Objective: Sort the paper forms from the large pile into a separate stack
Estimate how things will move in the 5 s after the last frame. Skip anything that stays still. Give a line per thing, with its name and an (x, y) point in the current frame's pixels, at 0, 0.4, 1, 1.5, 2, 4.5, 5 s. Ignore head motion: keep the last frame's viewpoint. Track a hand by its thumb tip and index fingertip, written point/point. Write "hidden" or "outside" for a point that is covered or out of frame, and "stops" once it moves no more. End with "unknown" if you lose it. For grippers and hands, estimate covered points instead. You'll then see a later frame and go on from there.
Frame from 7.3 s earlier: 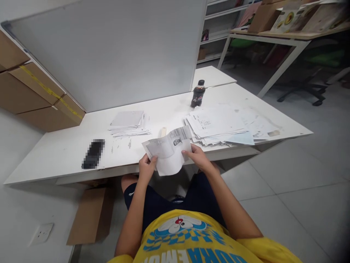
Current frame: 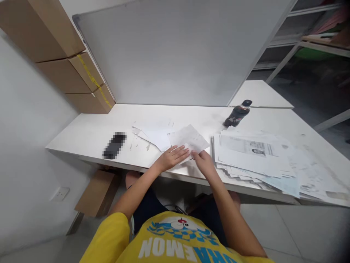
plain white paper form: (187, 143) (200, 159) (180, 172) (186, 165) (187, 170) (195, 174) (195, 169)
left hand: (178, 157)/(187, 152) (160, 137)/(162, 135) (158, 166)/(156, 166) (163, 161)/(157, 153) (165, 166)/(161, 154) unknown
right hand: (192, 150)/(191, 154) (214, 168)/(213, 168) (203, 172)/(193, 167) (208, 178)/(203, 174) (212, 178)/(209, 171) (214, 182)/(217, 174) (216, 178)/(220, 166)

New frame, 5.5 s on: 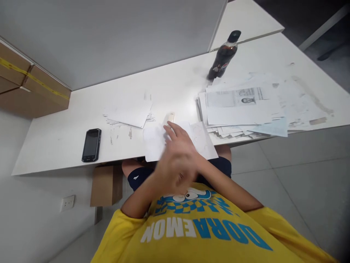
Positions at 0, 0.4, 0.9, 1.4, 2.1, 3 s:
plain white paper form: (179, 142) (182, 144) (190, 143) (191, 145) (189, 150) (185, 146)
right hand: (168, 139)/(164, 127) (172, 132)/(164, 126) (171, 131)/(164, 127) (170, 131)/(164, 127) (171, 160)/(164, 151) (194, 166)/(179, 163)

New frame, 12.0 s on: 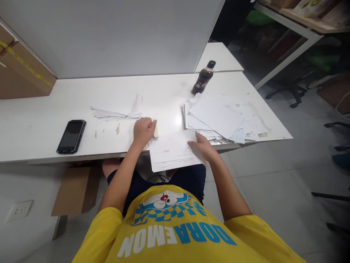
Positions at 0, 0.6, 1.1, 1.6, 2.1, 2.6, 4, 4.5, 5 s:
white form with printed lines: (175, 150) (176, 149) (217, 127) (219, 114) stops
plain white paper form: hidden hidden (124, 105) (120, 106) (121, 104) (150, 118) (117, 151) (138, 142) (162, 133)
left hand: (154, 121)/(151, 127) (164, 122)/(164, 116) (137, 113)/(135, 107) (121, 113)/(121, 109) (104, 117)/(106, 113) (121, 132)/(122, 131) (99, 148)/(107, 143) unknown
right hand: (189, 142)/(187, 135) (190, 141)/(188, 136) (233, 116)/(234, 114) (227, 109)/(234, 102) (168, 124)/(164, 119) (167, 123)/(166, 121) (158, 112)/(156, 108) (186, 137)/(161, 131) (182, 136)/(178, 136)

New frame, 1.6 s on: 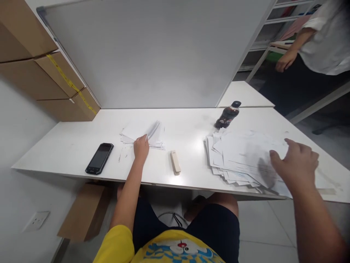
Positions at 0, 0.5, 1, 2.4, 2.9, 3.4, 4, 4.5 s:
plain white paper form: (147, 133) (150, 134) (175, 150) (139, 178) (161, 173) (187, 168) (193, 199) (204, 186)
left hand: (147, 139)/(147, 135) (134, 145)/(136, 140) (147, 160)/(147, 158) (125, 172)/(131, 168) unknown
right hand: (267, 149)/(276, 141) (195, 159)/(190, 152) (193, 157)/(191, 154) (183, 144)/(181, 139) (219, 182)/(188, 167) (211, 175)/(205, 173) (217, 193)/(213, 184) (226, 192)/(224, 181)

